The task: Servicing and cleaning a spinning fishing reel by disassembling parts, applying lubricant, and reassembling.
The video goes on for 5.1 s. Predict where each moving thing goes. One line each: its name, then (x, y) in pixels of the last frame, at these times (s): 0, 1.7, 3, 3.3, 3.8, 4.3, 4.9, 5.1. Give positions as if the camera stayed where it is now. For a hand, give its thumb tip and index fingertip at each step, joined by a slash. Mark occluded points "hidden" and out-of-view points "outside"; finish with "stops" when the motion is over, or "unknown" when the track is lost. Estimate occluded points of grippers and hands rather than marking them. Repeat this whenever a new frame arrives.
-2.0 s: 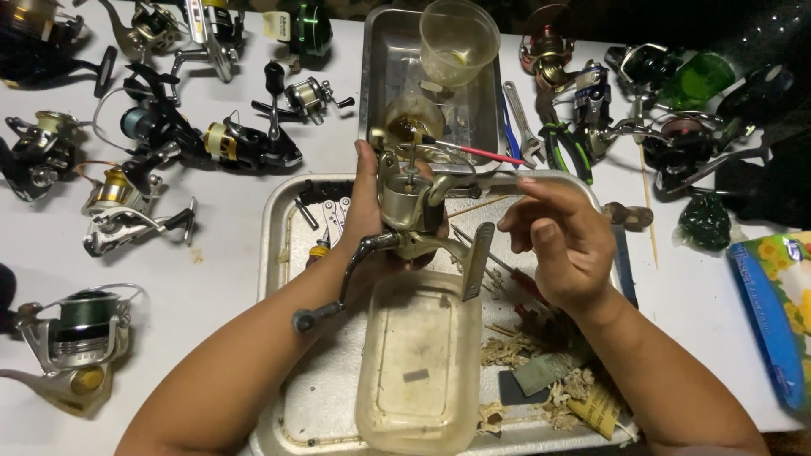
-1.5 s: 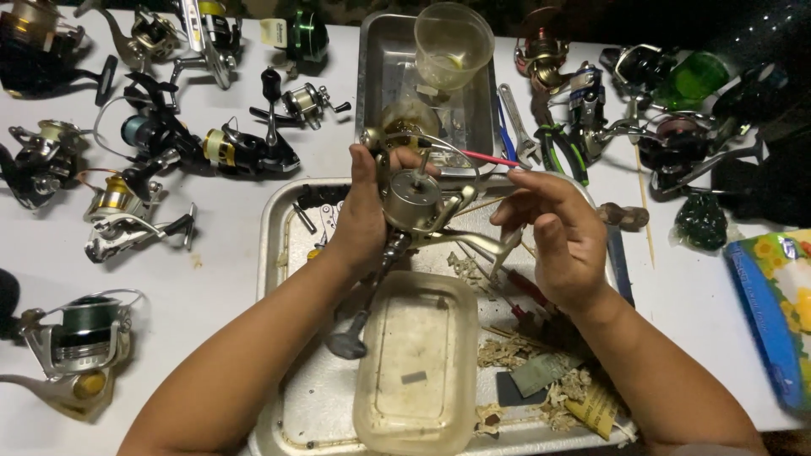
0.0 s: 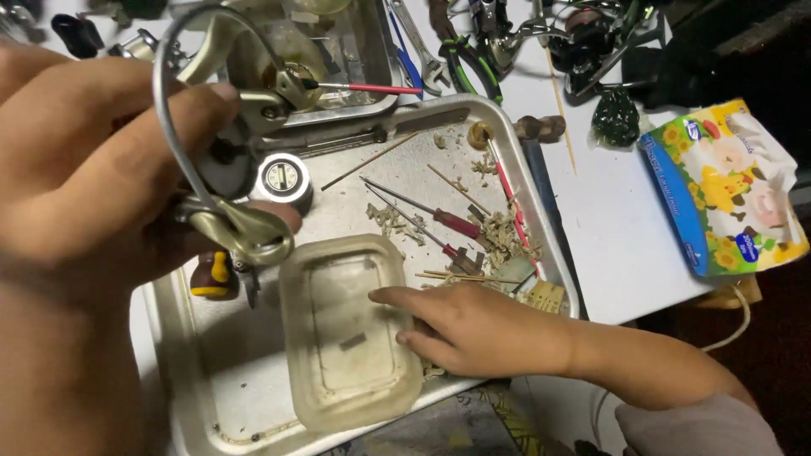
silver spinning reel without spool: (215, 158) (262, 142) (289, 133) (291, 136) (298, 138) stops
thin wooden skewer: (454, 276) (467, 286) (491, 215) (489, 221) (492, 228) (498, 247) stops
left hand: (290, 221)/(222, 98) (290, 98)/(281, 121) (269, 109)/(291, 141) (270, 112)/(292, 144) (281, 118)/(305, 142) (288, 122)/(317, 142) (298, 123)/(313, 146) (306, 123)/(314, 146)
right hand: (404, 339)/(373, 302) (507, 295)/(507, 290) (396, 214)/(399, 209) (394, 217)/(394, 212) (405, 221)/(403, 225) (401, 239)/(408, 234) (405, 233)/(409, 235) (409, 234)/(413, 238)

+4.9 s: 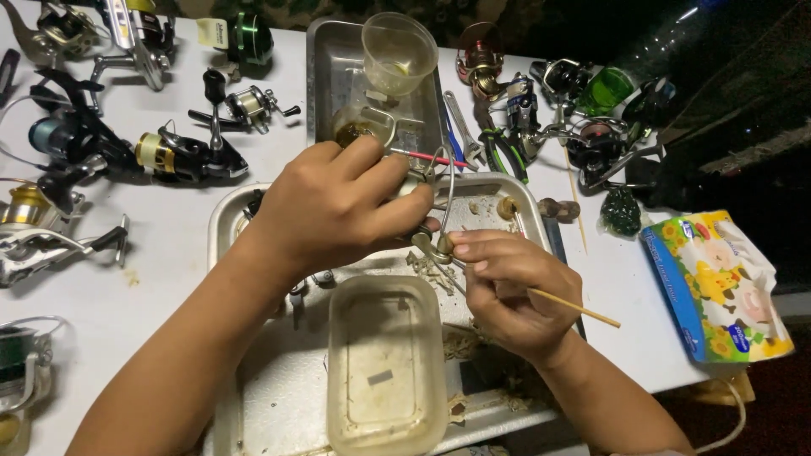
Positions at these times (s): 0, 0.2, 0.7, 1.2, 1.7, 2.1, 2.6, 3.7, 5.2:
silver spinning reel without spool: (403, 187) (404, 189) (411, 184) (397, 174) (366, 169) (380, 176) (382, 169) (291, 115) (420, 184)
thin wooden skewer: (542, 294) (547, 292) (563, 285) (591, 245) (570, 156) (559, 177) (558, 196) (481, 288) (464, 300)
left hand: (405, 175)/(413, 193) (412, 175)/(414, 193) (406, 194)/(408, 193) (400, 184)/(394, 166) (386, 194)/(361, 156) (387, 203)/(355, 160) (409, 194)/(372, 150) (212, 21)/(296, 65) (389, 146)/(418, 166)
right hand: (470, 270)/(478, 271) (473, 271)/(481, 273) (471, 285)/(479, 282) (486, 255)/(495, 244) (468, 174)/(480, 161) (457, 190)/(468, 183) (463, 201)/(478, 195) (492, 320)/(466, 277) (484, 168)/(477, 136)

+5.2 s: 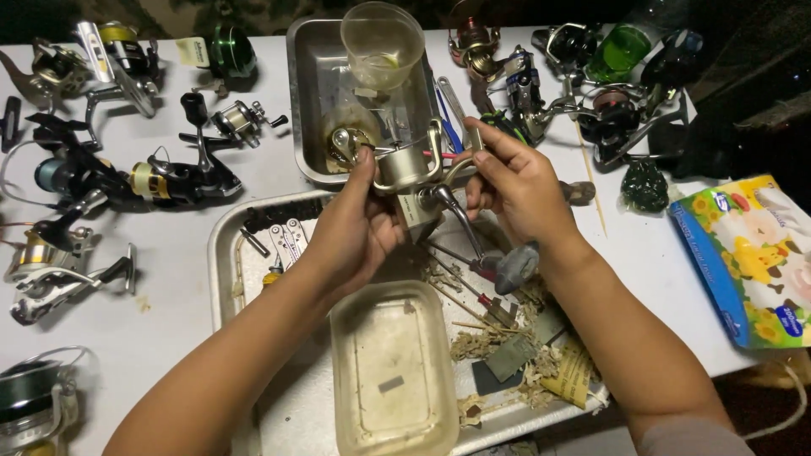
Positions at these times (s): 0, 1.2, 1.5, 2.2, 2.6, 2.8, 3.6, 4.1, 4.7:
silver spinning reel without spool: (412, 184) (404, 182) (397, 182) (389, 180) (384, 173) (386, 174) (395, 162) (349, 186) (280, 243)
left hand: (367, 151)/(408, 164) (383, 152)/(409, 170) (373, 154)/(395, 194) (416, 208)/(387, 145) (396, 194)/(382, 166) (386, 173)/(400, 170) (408, 175)/(419, 185) (349, 183)/(382, 207) (266, 248)/(313, 212)
right hand: (480, 158)/(471, 123) (489, 143)/(502, 167) (485, 154)/(496, 177) (485, 172)/(484, 137) (483, 172)/(481, 136) (487, 166)/(480, 133) (446, 216)/(449, 184) (474, 239)/(472, 256) (670, 300)/(621, 272)

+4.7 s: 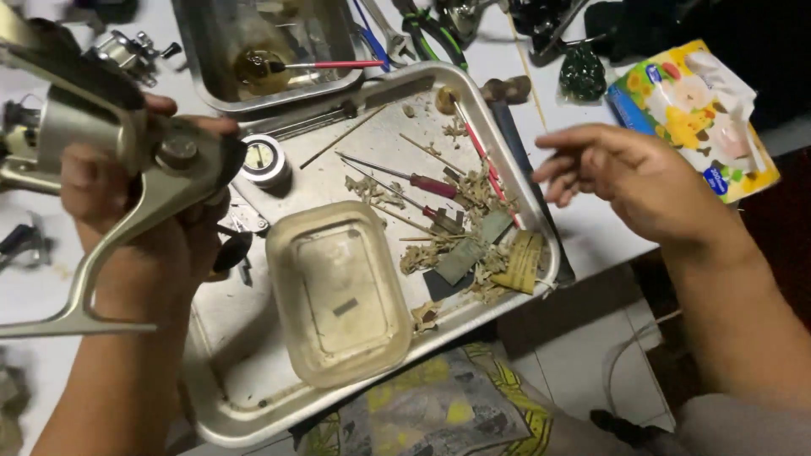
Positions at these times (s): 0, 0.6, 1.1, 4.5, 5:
silver spinning reel without spool: (127, 146) (167, 156) (124, 177) hidden hidden
white tissue sheet: (725, 82) (725, 82) (725, 82) (762, 92) (793, 64)
left hand: (94, 144)/(171, 114) (128, 168)/(210, 129) (92, 184)/(166, 146) unknown
right hand: (584, 166)/(541, 151) (544, 339)/(551, 350) (665, 149)/(656, 129) (805, 79)/(810, 75) outside

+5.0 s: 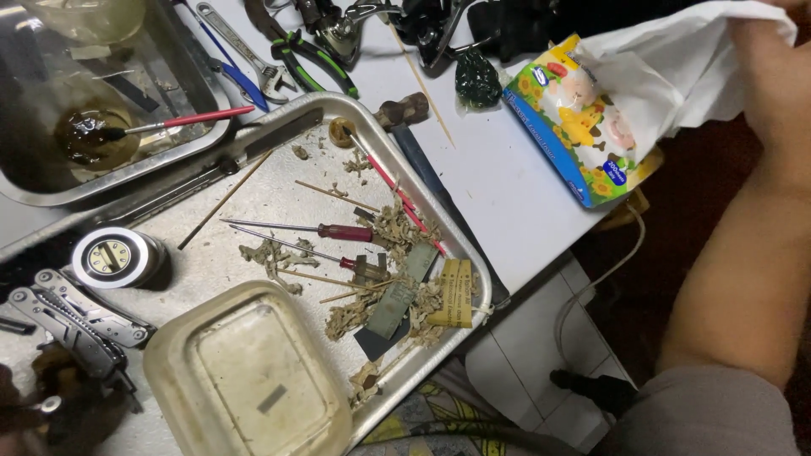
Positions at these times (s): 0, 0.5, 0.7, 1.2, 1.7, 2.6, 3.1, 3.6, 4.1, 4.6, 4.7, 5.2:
silver spinning reel without spool: hidden outside outside outside (18, 232) (34, 236) (33, 237) (7, 242) (54, 219) outside outside outside
white tissue sheet: (672, 63) outside (422, 81) (201, 212) (234, 216) (144, 195) (249, 183) (198, 144) (32, 206) (78, 235) (68, 251) (60, 295)
right hand: (745, 4)/outside outside (470, 24)/outside (220, 157)/(175, 159) (229, 164)/(222, 158) (167, 179)/(163, 149) (235, 89)/(202, 82) (282, 132)/(265, 115) (94, 249)/(44, 161) (65, 276)/(126, 242) (52, 293)/(116, 256) (38, 339)/(112, 285)

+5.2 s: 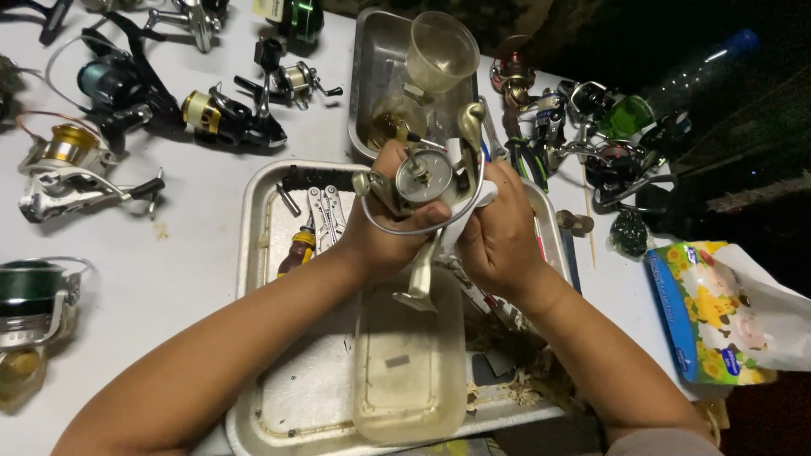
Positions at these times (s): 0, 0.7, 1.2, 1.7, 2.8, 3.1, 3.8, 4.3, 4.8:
silver spinning reel without spool: (423, 181) (429, 181) (437, 205) (458, 215) (477, 231) (490, 240) (406, 168) (397, 141) (378, 149)
white tissue sheet: (471, 203) (479, 200) (499, 216) (512, 249) (532, 243) (538, 268) (555, 238) (543, 255) (523, 251)
left hand: (456, 208)/(430, 175) (461, 205)/(429, 173) (474, 233)/(441, 197) (501, 248)/(466, 204) (506, 276)/(466, 201) (523, 284)/(484, 219) (370, 144)/(431, 165) (375, 116)/(418, 148) (352, 135)/(404, 155)
right hand: (463, 215)/(460, 213) (474, 205)/(481, 209) (488, 231)/(487, 235) (512, 266)/(488, 225) (522, 254)/(517, 255) (525, 282)/(531, 273) (567, 240)/(560, 250) (553, 258)/(547, 268) (529, 268)/(530, 262)

